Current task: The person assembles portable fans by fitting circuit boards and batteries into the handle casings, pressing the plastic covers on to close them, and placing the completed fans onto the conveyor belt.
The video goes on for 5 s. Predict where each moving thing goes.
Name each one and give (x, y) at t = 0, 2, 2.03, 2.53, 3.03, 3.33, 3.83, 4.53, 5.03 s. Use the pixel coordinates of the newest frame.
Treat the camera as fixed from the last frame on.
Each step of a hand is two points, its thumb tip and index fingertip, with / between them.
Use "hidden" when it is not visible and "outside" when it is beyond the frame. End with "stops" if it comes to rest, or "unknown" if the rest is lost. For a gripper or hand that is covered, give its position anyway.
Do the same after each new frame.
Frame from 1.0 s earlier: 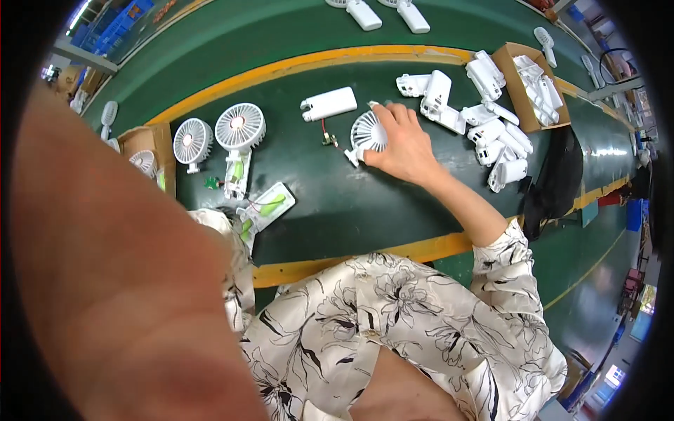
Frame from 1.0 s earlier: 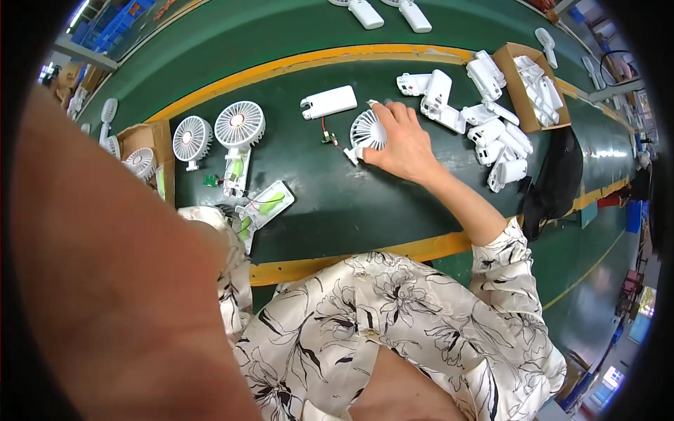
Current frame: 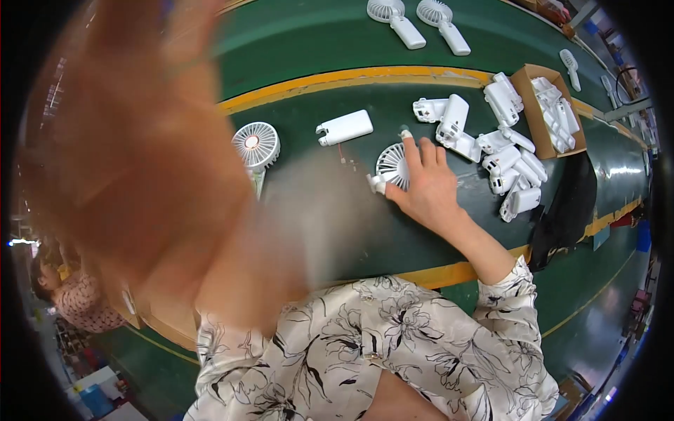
white portable fan: (393, 168) (389, 162) (389, 164) (378, 179) (351, 165) (373, 176) (382, 177) (362, 170) (357, 167)
left hand: (333, 144)/outside (364, 219)/(365, 199) (364, 223)/(367, 199) (374, 209)/(377, 201) (348, 186)/(357, 192) (359, 194)/(368, 198) (372, 212)/(381, 218) (354, 190)/(370, 189) (359, 188)/(374, 185)
right hand: (393, 190)/(409, 141) (407, 134)/(398, 126) (403, 135)/(396, 126) (386, 152)/(383, 138) (399, 200)/(399, 187) (373, 215)/(373, 204) (375, 213)/(368, 202) (382, 223)/(382, 215) (386, 218)/(387, 216)

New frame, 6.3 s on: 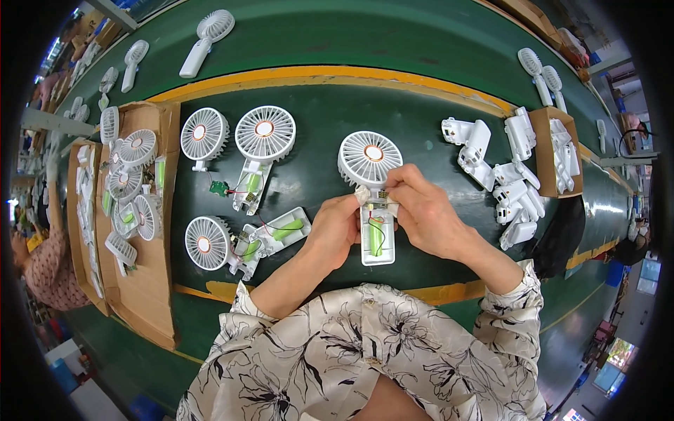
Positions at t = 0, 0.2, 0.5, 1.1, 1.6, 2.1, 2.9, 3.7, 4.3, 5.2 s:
white portable fan: (372, 173) (371, 173) (370, 172) (372, 176) (370, 178) (350, 163) (348, 164) (354, 165) (361, 170) (361, 181)
white plastic handle cover: (475, 144) (475, 144) (475, 144) (475, 144) (475, 144) (475, 144) (475, 144) (475, 144) (475, 144) (429, 226)
left hand: (360, 192)/(380, 196) (360, 191)/(379, 195) (363, 192)/(381, 197) (372, 210)/(379, 208) (370, 211)/(378, 209) (360, 194)/(366, 184) (361, 198)/(366, 186) (361, 198)/(369, 189) (365, 206)/(374, 200) (366, 212)/(374, 204)
right hand: (405, 207)/(395, 200) (404, 206)/(394, 201) (399, 210)/(397, 204) (395, 221)/(394, 213) (391, 224)/(394, 216) (383, 226)/(399, 177) (372, 219)/(400, 171) (380, 231)/(387, 204) (454, 206)/(453, 178) (430, 248)/(446, 199)

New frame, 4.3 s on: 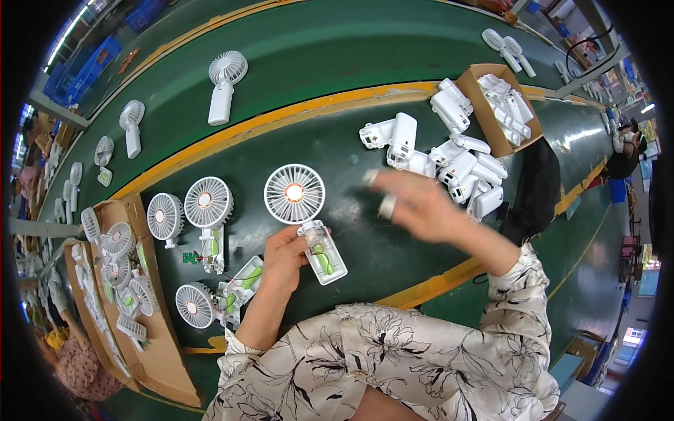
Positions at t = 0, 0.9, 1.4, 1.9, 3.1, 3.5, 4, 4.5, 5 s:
white portable fan: (299, 205) (312, 212) (321, 207) (323, 207) (281, 217) (291, 210) (292, 172) (279, 43) (308, 37)
white portable fan: (104, 156) (104, 156) (104, 156) (104, 156) (104, 156) (104, 156) (104, 156) (104, 156) (97, 135)
white plastic handle cover: (401, 139) (370, 237) (330, 251) (338, 247) (324, 246) (331, 241) (329, 202) (326, 115) (324, 50)
left hand: (313, 236)/(320, 228) (316, 241)/(324, 231) (294, 223)/(322, 221) (296, 222)/(325, 221) (308, 246)/(313, 218) (317, 238)/(319, 215) (308, 217)/(303, 195) (327, 224)/(329, 227) (337, 234)/(336, 225)
right hand: (388, 209)/(375, 184) (378, 256)/(372, 207) (338, 272)/(334, 237) (337, 264)/(339, 228) (323, 270)/(327, 247) (321, 257)/(323, 238) (316, 217)/(316, 207) (255, 63)/(253, 53) (178, 138)/(172, 122)

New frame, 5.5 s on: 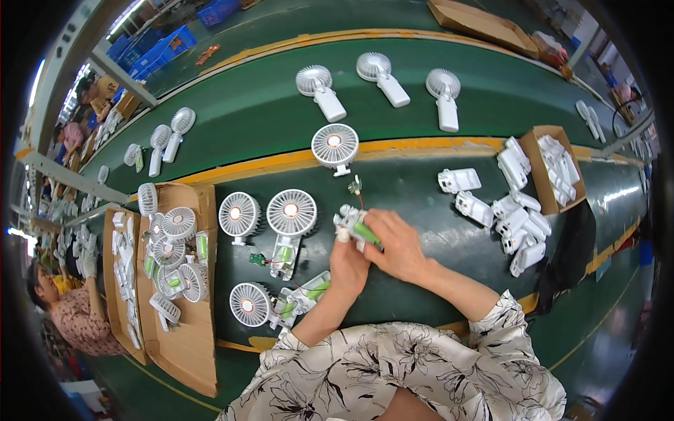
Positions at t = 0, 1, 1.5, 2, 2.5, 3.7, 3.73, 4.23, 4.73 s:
white portable fan: (337, 156) (401, 230) (401, 230) (410, 231) (398, 225) (402, 228) (401, 229) (397, 231) (398, 235)
left hand: (337, 228)/(358, 214) (382, 266)/(387, 252) (382, 256)/(386, 254) (395, 256)/(396, 259) (380, 248)/(391, 244) (383, 243)/(397, 244) (383, 242)/(398, 244) (387, 249)/(399, 250) (397, 268)/(402, 261)
right hand: (367, 245)/(368, 217) (399, 223)/(403, 195) (409, 225)/(407, 199) (397, 259)/(400, 254) (402, 276)/(402, 271) (418, 251)/(409, 243) (418, 251)/(410, 244) (417, 266)/(415, 257) (413, 277)/(411, 266)

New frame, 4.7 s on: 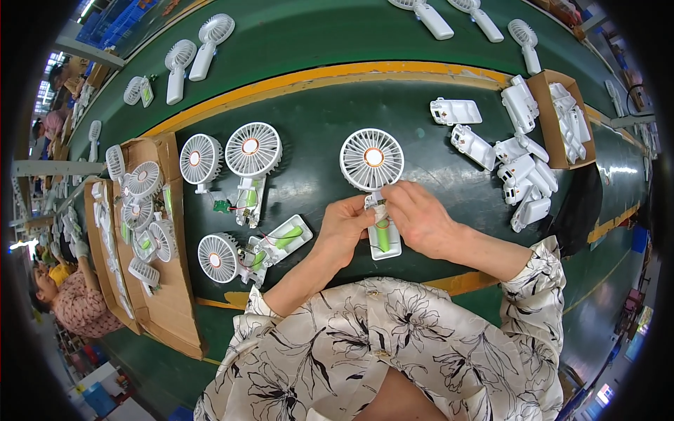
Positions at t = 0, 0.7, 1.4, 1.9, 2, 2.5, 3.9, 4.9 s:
white portable fan: (373, 173) (374, 172) (345, 155) (353, 155) (355, 155) (361, 160) (357, 171) (354, 174)
white plastic handle cover: (456, 112) (456, 112) (456, 112) (456, 112) (456, 112) (456, 112) (437, 107) (370, 235)
left hand: (378, 210)/(385, 202) (376, 204)/(383, 202) (363, 184)/(366, 170) (369, 188)/(374, 174) (370, 187)/(375, 174) (369, 192)/(373, 181) (363, 202)/(373, 195) (347, 180)/(373, 188)
right hand: (396, 222)/(394, 209) (396, 218)/(394, 208) (367, 213)/(391, 159) (383, 211)/(401, 164) (386, 212)/(410, 160) (396, 216)/(411, 174) (449, 125)/(445, 82) (382, 258)/(384, 220)

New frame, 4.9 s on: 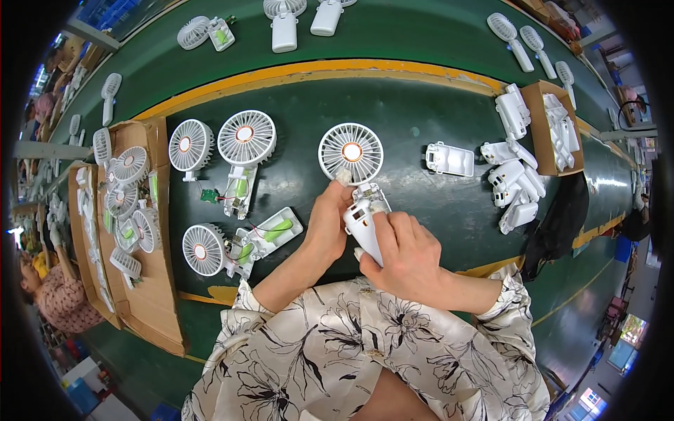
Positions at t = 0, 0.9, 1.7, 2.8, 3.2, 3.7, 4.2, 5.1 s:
white portable fan: (353, 166) (354, 166) (336, 163) (424, 46) (486, 17) (501, 29) stops
white portable fan: (202, 33) (202, 33) (202, 33) (202, 33) (202, 33) outside (372, 58) (432, 130)
white plastic handle cover: (364, 229) (371, 212) (379, 204) (442, 86) (478, 64) (507, 46) stops
left hand: (341, 174)/(366, 183) (361, 181)/(371, 188) (364, 204)/(369, 173) (356, 186)/(354, 156) (368, 192)/(372, 185) (370, 191)/(376, 187) (316, 150)/(339, 137) (359, 198)/(362, 188)
right hand: (375, 254)/(379, 215) (374, 226)/(385, 196) (363, 229)/(375, 210) (425, 103)/(432, 98) (475, 31)/(488, 25) (317, 40)/(329, 21) (358, 186)/(372, 139) (428, 128)/(389, 112)

